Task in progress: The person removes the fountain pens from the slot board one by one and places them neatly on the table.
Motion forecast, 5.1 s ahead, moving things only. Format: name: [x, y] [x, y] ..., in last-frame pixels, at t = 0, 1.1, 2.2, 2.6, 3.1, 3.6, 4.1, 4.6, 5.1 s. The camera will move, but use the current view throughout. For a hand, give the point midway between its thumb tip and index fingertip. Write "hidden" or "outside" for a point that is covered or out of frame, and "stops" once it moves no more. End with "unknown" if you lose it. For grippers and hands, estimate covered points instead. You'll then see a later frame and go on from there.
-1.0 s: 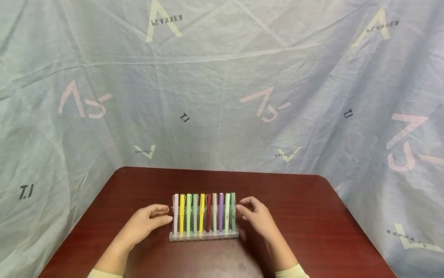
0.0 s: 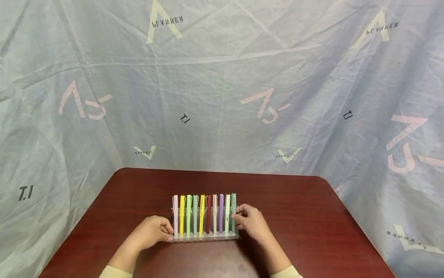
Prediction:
teal green fountain pen: [234, 212] [246, 219] [238, 229] [237, 228] [235, 233] stops
pale mint fountain pen: [228, 212] [228, 212] [228, 212] [228, 212] [228, 212] [228, 214] [237, 204] [249, 207] [246, 222]
right hand: [235, 215] [249, 216] [242, 225] [243, 221] [233, 219] [230, 220] [239, 207] [251, 208] [248, 223]

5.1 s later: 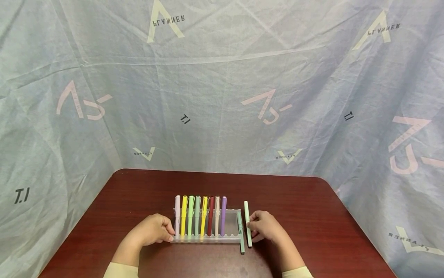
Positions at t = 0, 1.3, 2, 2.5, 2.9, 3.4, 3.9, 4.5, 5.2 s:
pale mint fountain pen: [248, 224] [245, 231] [245, 231] [245, 231] [246, 238] stops
purple fountain pen: [223, 215] [223, 215] [223, 215] [223, 215] [223, 215] [223, 215] [223, 215] [239, 204] [254, 205]
right hand: [250, 224] [248, 232] [248, 232] [249, 229] [239, 217] [225, 218] [225, 220] [240, 207] [256, 206]

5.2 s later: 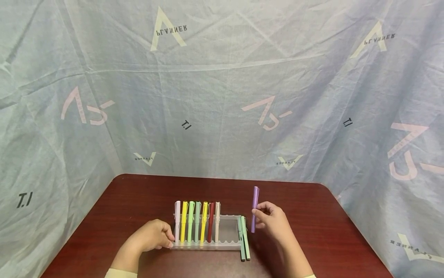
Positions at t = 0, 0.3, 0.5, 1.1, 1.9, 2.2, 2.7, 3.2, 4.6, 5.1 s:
purple fountain pen: [255, 209] [255, 222] [255, 228] [252, 237] stops
beige fountain pen: [217, 222] [217, 222] [217, 222] [217, 222] [217, 222] [217, 222] [217, 222] [217, 222] [242, 213] [252, 219]
right hand: [256, 211] [256, 222] [256, 230] [255, 239] [252, 228] [242, 222] [222, 225] [218, 226] [243, 215] [254, 221]

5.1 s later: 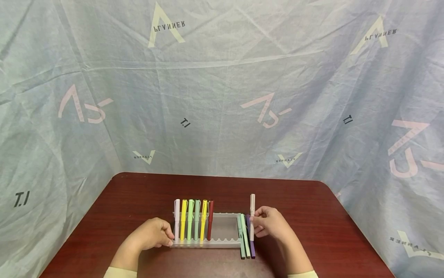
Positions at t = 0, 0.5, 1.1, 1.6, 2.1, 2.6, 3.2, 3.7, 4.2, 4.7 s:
beige fountain pen: [252, 217] [257, 229] [256, 235] stops
dark red fountain pen: [210, 220] [210, 220] [210, 220] [210, 220] [210, 220] [210, 220] [210, 220] [210, 220] [217, 218] [226, 219]
right hand: [254, 219] [260, 232] [259, 237] [259, 237] [255, 226] [236, 219] [214, 223] [212, 223] [218, 219] [228, 219]

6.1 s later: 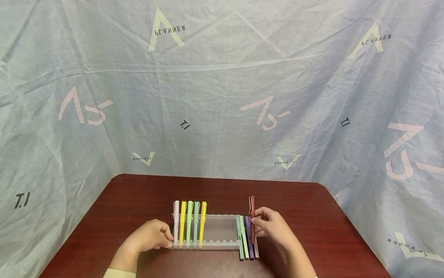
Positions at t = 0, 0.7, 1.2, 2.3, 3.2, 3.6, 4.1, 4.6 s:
dark red fountain pen: [253, 219] [261, 233] [260, 236] [261, 236] [257, 237] stops
right hand: [254, 220] [264, 232] [263, 234] [263, 233] [261, 225] [239, 221] [211, 224] [203, 230]

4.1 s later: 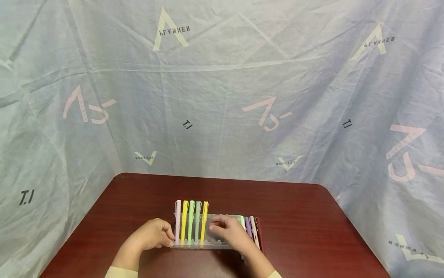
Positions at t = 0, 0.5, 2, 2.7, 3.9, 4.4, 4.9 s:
yellow fountain pen: [204, 222] [204, 221] [217, 224] [229, 226] [247, 221] [261, 223] [268, 233]
right hand: [212, 224] [204, 229] [218, 228] [229, 230] [248, 224] [262, 223] [269, 233]

